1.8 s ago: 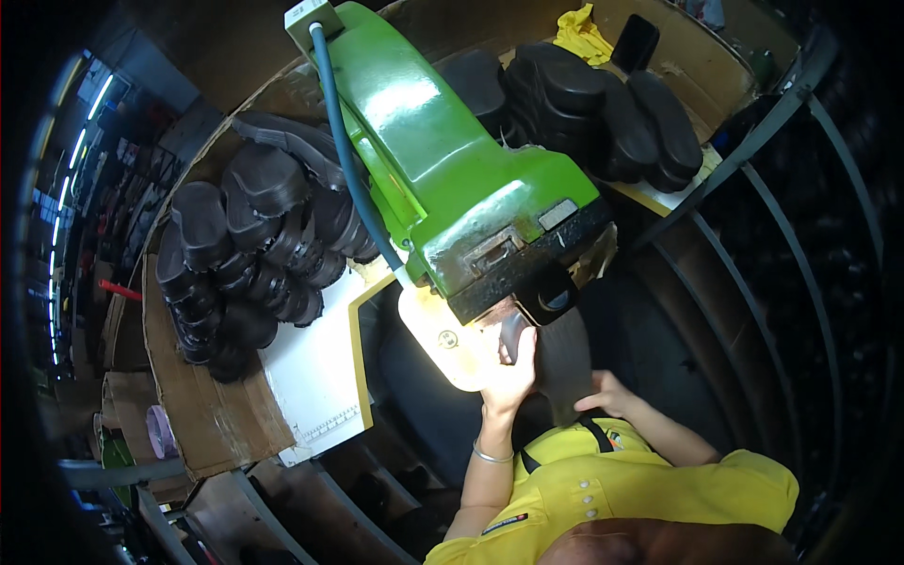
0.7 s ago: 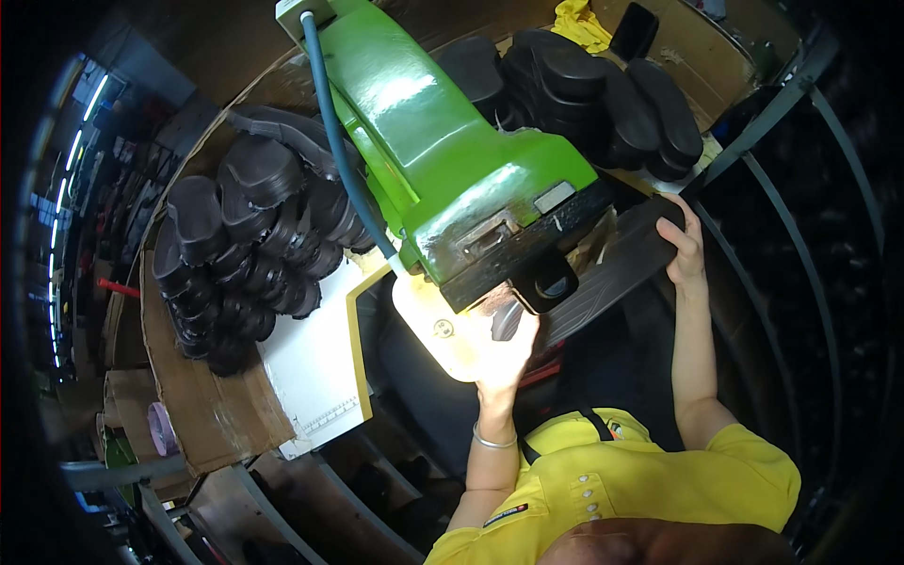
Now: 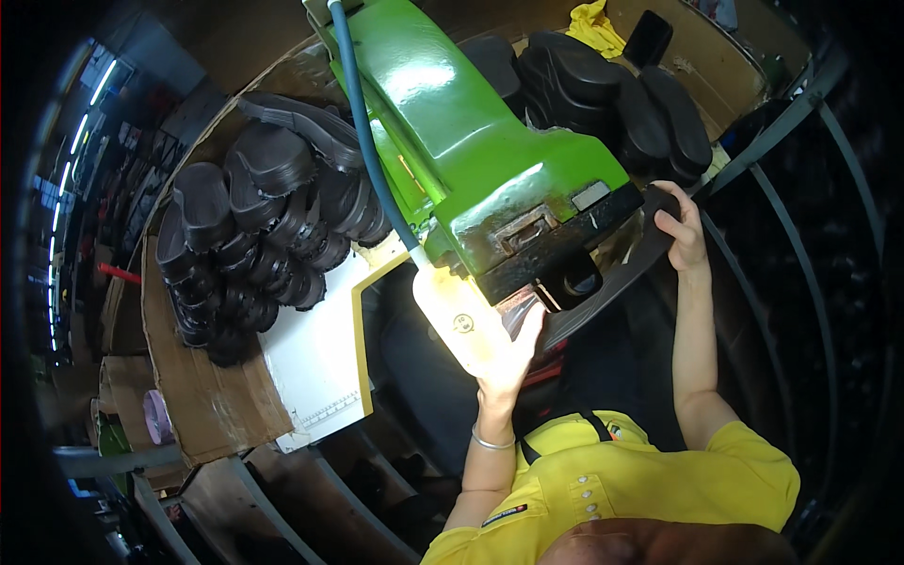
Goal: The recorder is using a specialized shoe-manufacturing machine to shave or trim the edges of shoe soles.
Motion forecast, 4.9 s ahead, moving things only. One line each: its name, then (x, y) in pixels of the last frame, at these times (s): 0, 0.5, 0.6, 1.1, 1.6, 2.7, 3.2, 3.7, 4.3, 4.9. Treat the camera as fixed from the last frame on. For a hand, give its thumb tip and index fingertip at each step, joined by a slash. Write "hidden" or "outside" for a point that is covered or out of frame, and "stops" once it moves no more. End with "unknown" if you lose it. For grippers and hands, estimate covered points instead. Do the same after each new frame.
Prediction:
black shoe sole: (610, 282) (607, 286) (597, 297) (567, 320) (542, 326) (492, 368) (524, 338) (526, 313) (530, 334) (539, 323)
left hand: (520, 312)/(494, 303) (531, 316)/(487, 297) (522, 317)/(497, 309) (492, 347)/(481, 323) (497, 354)/(475, 336) (450, 371)/(419, 368) (526, 364)/(497, 351) (521, 343)/(499, 335) (503, 332)/(499, 334) (529, 345)/(508, 330)
right hand: (656, 217)/(651, 188) (658, 218)/(652, 187) (651, 218)/(644, 189) (632, 258)/(629, 223) (590, 269)/(587, 231) (521, 334)/(538, 285) (519, 344)/(534, 300) (526, 331)/(545, 281) (553, 345)/(553, 299) (576, 302)/(571, 277)

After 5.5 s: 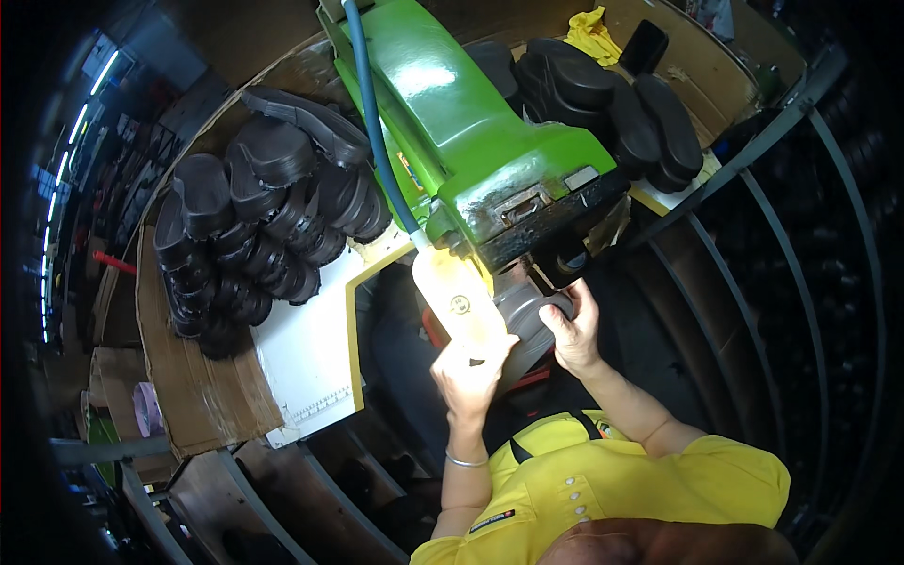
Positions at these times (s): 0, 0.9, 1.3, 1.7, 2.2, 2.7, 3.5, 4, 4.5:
black shoe sole: (525, 331) (509, 334) (509, 349) (498, 349) (505, 359) (505, 347) (501, 338) (514, 322) (515, 322)
left hand: (507, 337)/(487, 336) (519, 316)/(488, 297) (500, 334)/(474, 330) (494, 354)/(459, 352) (509, 370)/(481, 354) (508, 362)/(476, 346) (486, 347)/(449, 346) (511, 324)/(475, 313) (503, 351)/(467, 352)
right hand: (538, 307)/(549, 283) (562, 296)/(561, 274) (538, 316)/(543, 294) (512, 335)/(512, 302) (528, 329)/(532, 331) (541, 345)/(538, 317) (517, 327)/(518, 299) (546, 297)/(547, 271) (527, 329)/(527, 300)

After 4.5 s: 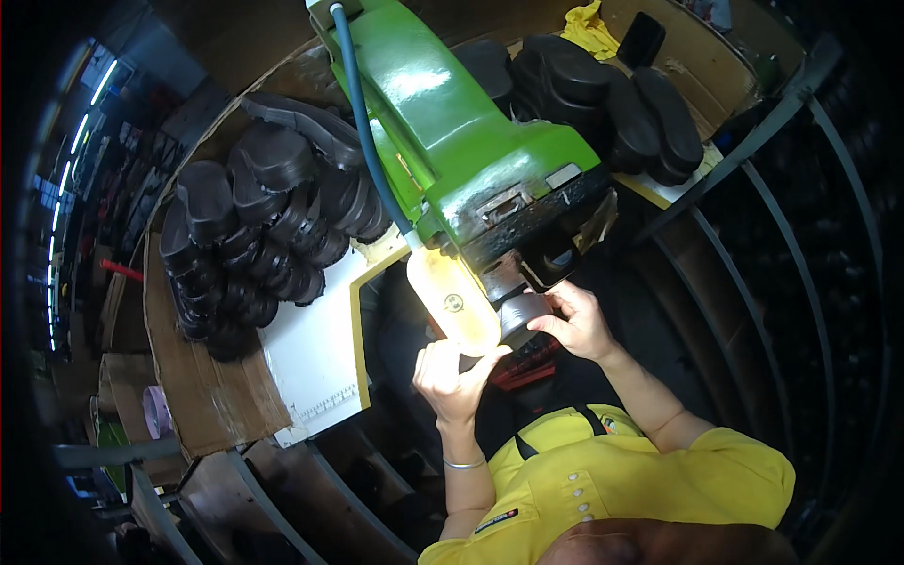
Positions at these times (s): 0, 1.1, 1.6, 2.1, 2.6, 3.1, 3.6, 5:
black shoe sole: (517, 319) (522, 309) (516, 304) (503, 324) (766, 231) (654, 107) (673, 104) (668, 108)
black shoe sole: (275, 157) (275, 157) (275, 157) (275, 157) (275, 157) (275, 157) (275, 157) (531, 357)
left hand: (505, 347)/(470, 349) (525, 305)/(496, 303) (525, 310)/(496, 308) (499, 343)/(461, 346) (457, 333)/(462, 330) (487, 328)/(487, 331) (525, 325)/(518, 326) (531, 350)/(505, 321)
right hand: (529, 325)/(528, 297) (546, 295)/(550, 261) (542, 297)/(550, 268) (510, 332)/(524, 294) (766, 240)/(764, 223) (639, 139)/(657, 135) (683, 140)/(693, 135) (555, 391)/(546, 359)

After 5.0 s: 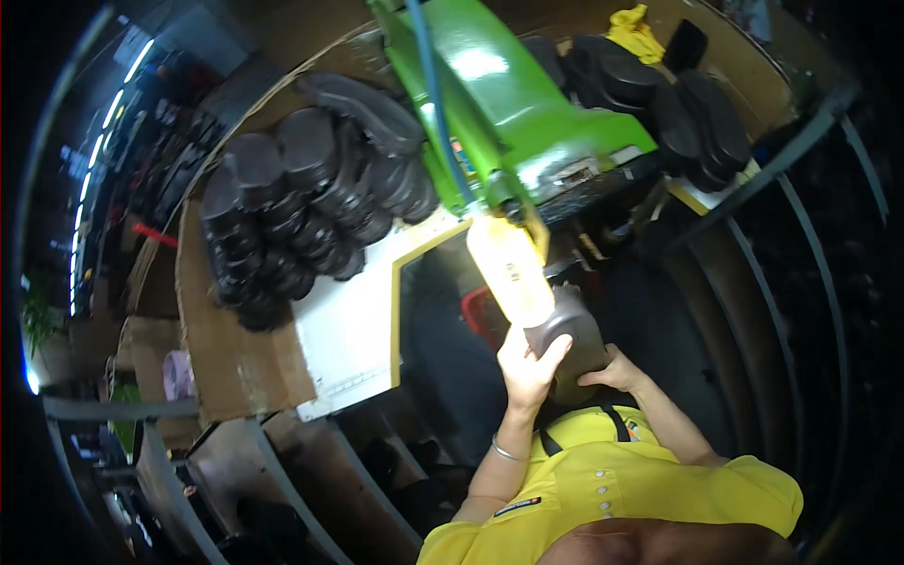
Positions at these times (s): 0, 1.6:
black shoe sole: (568, 343) (645, 251)
left hand: (567, 339)/(543, 308) (568, 318)/(549, 293)
right hand: (582, 387)/(576, 354) (690, 233)/(692, 215)

